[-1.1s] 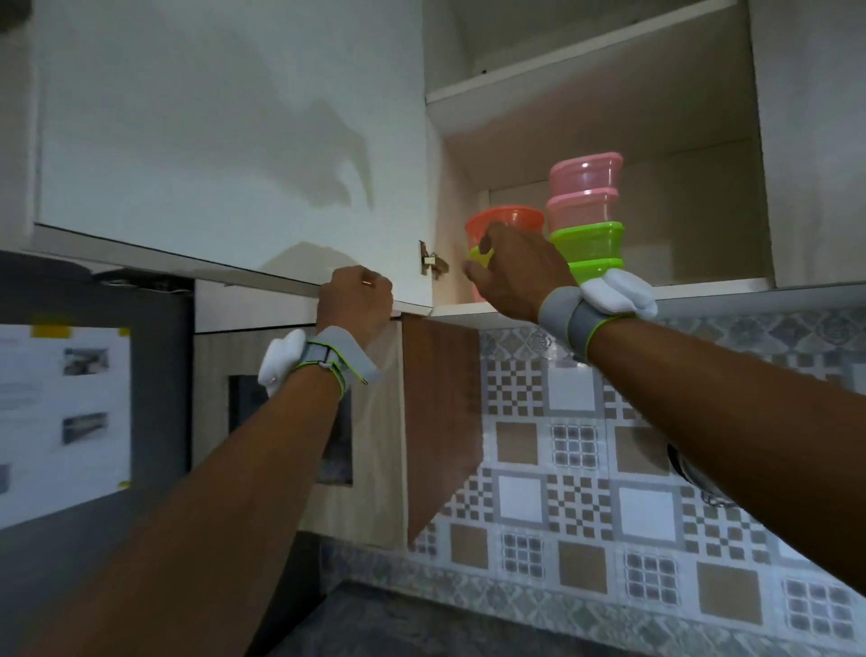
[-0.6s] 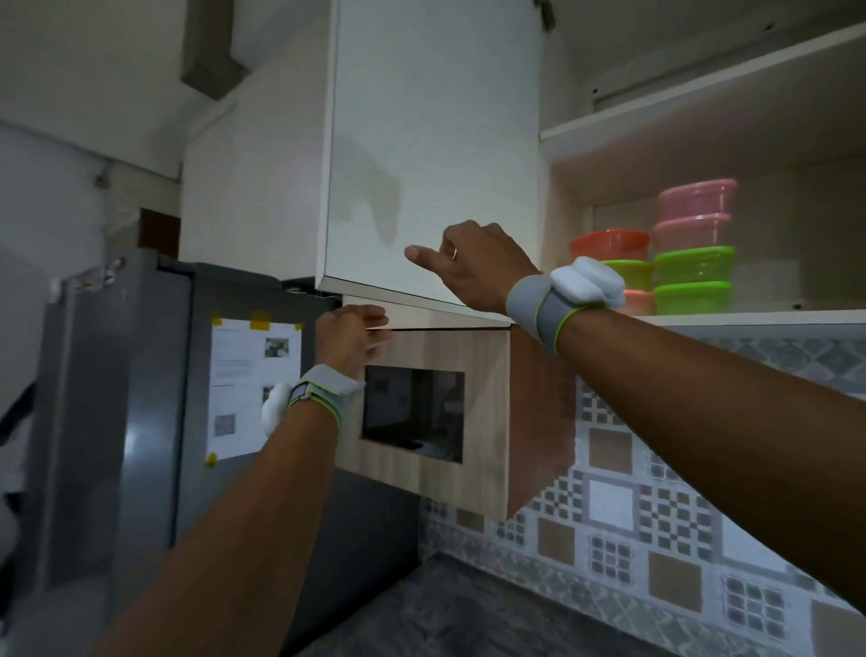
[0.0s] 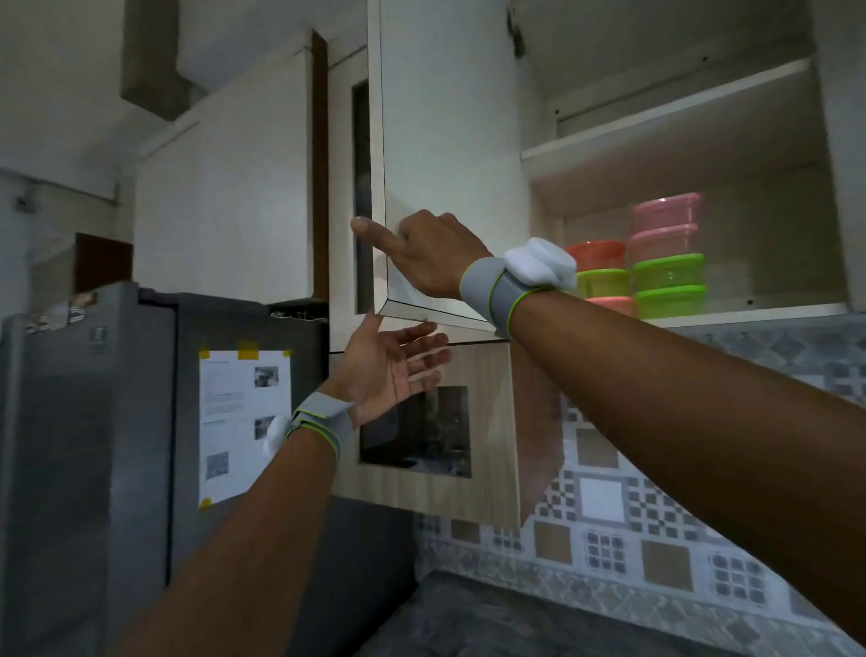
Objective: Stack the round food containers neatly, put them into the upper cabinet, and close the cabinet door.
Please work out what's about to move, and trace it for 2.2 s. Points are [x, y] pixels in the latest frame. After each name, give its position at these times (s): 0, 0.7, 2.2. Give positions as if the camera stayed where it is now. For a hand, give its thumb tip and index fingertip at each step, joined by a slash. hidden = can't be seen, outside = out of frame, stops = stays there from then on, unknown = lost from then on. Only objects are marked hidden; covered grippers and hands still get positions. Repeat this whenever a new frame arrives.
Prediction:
white cabinet door: [447, 156] [616, 166] [653, 221]
left hand: [384, 303]/[435, 330] [715, 265]/[728, 314] [809, 299]/[802, 357]
right hand: [358, 222]/[417, 264] [706, 185]/[758, 230] [790, 260]/[848, 264]

